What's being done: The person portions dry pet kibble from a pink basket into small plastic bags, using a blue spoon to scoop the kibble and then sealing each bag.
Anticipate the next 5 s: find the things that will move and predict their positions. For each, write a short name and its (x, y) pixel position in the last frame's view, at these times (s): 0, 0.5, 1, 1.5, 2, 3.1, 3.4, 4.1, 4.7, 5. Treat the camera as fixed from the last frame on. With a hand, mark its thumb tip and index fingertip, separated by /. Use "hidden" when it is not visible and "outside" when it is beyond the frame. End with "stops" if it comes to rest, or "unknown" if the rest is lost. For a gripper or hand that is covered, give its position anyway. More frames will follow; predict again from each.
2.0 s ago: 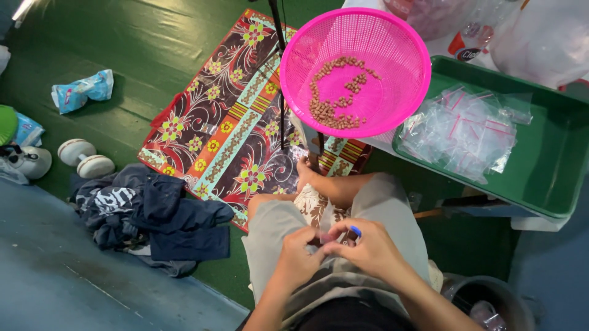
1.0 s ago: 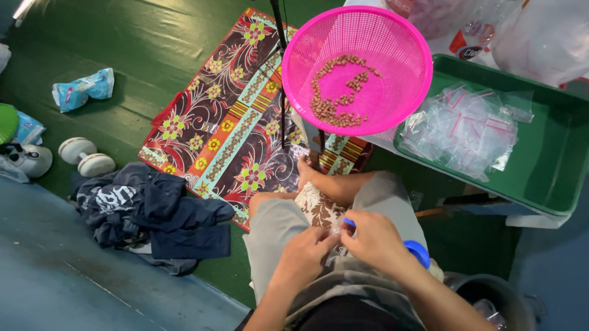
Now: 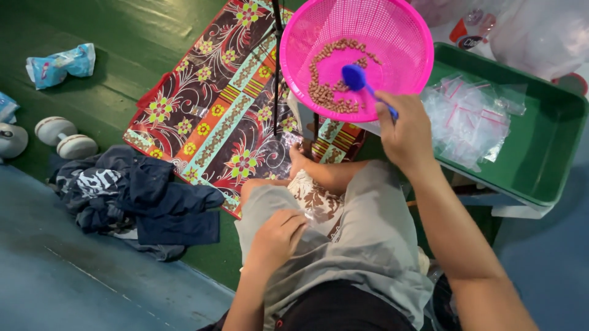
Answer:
blue plastic spoon: (368, 89) (378, 79) (389, 77) (354, 141) (306, 193) (366, 228) (369, 227) (367, 225) stops
small clear zip bag: (310, 219) (310, 217) (308, 216) (287, 188) (280, 184) (317, 228) (319, 229) (321, 229) (320, 232) (319, 234)
left hand: (306, 225)/(306, 221) (306, 222)/(303, 219) (305, 222)/(303, 219) (283, 193)/(277, 190) (287, 183)/(271, 182) (319, 234)/(321, 219) (319, 231)/(319, 228) (316, 226)/(315, 227) (318, 230)/(318, 229) (321, 233)/(319, 229)
right hand: (380, 104)/(378, 93) (413, 98)/(401, 88) (423, 101)/(413, 88) (409, 159)/(393, 147) (338, 238)/(334, 218) (321, 233)/(318, 225) (323, 231)/(320, 225) (327, 230)/(324, 222) (322, 231)/(322, 230) (322, 231)/(322, 233)

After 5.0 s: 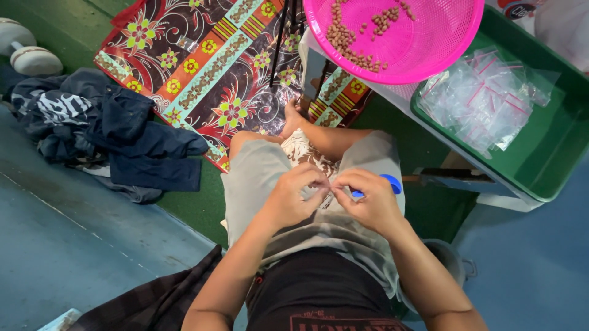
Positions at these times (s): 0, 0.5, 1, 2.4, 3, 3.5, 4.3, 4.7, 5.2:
blue plastic spoon: (377, 188) (416, 181) outside (500, 173) (360, 209) (376, 207) (396, 201) (417, 224) (418, 230)
small clear zip bag: hidden hidden hidden hidden hidden hidden (373, 170) (410, 181) (407, 181)
bunch of clear zip bags: hidden hidden hidden hidden (315, 178) (319, 192) (320, 180) (449, 121) (497, 86)
left hand: (329, 189)/(329, 185) (334, 190)/(330, 172) (320, 202)/(315, 192) (322, 186)/(322, 185) (304, 175)/(310, 165) (313, 175)/(310, 170) (323, 167)/(321, 161) (462, 110)/(455, 87) (420, 169)/(418, 141)
right hand: (332, 188)/(333, 189) (429, 139)/(433, 154) outside (446, 143)/(436, 131) (328, 196)/(324, 193) (350, 171)/(352, 164) (381, 163)/(381, 157) (413, 181)/(417, 167) (404, 190)/(412, 166)

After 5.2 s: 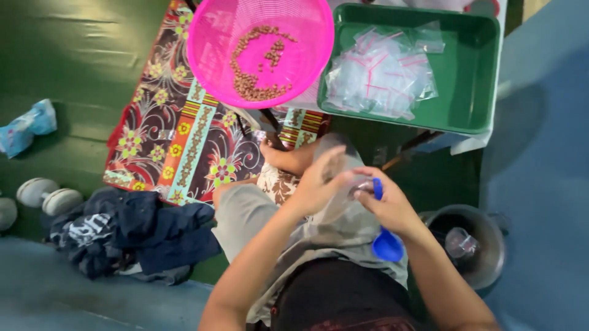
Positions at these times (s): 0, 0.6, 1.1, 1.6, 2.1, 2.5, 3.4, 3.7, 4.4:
blue plastic spoon: (383, 223) (347, 210) (375, 214) (369, 218) (365, 214) (359, 216) (358, 213) (361, 214) (337, 213)
small clear zip bag: (354, 184) (316, 210) (322, 213) (319, 223) (319, 221) (320, 225) (316, 222) (317, 219) (319, 229)
left hand: (352, 172)/(344, 147) (306, 214)/(308, 204) (313, 219)/(315, 216) (323, 226)/(321, 221) (322, 223)/(320, 218) (326, 228)/(322, 223) (320, 221)/(318, 220) (317, 219)/(314, 218) (318, 228)/(315, 228)
right hand: (354, 193)/(353, 170) (325, 224)/(314, 187) (335, 216)/(326, 190) (316, 224)/(322, 217) (316, 220)/(326, 210) (316, 226)/(317, 221) (316, 217)/(316, 215) (318, 218)/(320, 217) (319, 224)/(320, 221)

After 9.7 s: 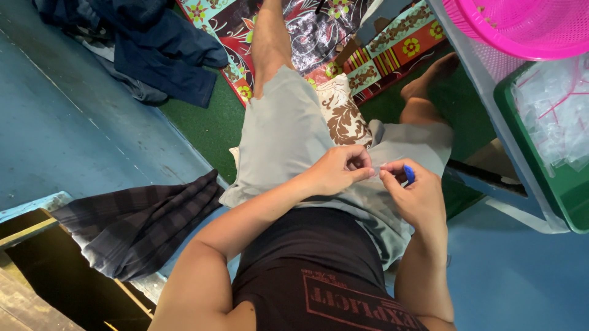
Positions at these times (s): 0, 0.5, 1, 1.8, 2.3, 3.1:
blue plastic spoon: (409, 174) (409, 174) (409, 176) (445, 201) (448, 221) (445, 221)
small clear zip bag: (376, 172) (376, 173) (377, 174) (417, 188) (428, 182) (434, 186)
left hand: (371, 172)/(369, 170) (372, 173)/(370, 170) (372, 173)/(368, 170) (324, 84)/(316, 60) (324, 78)/(320, 66) (364, 105)/(369, 114)
right hand: (383, 173)/(383, 170) (383, 173)/(382, 170) (384, 173)/(384, 171) (423, 194)/(421, 192) (434, 190)/(431, 186) (437, 194)/(434, 188)

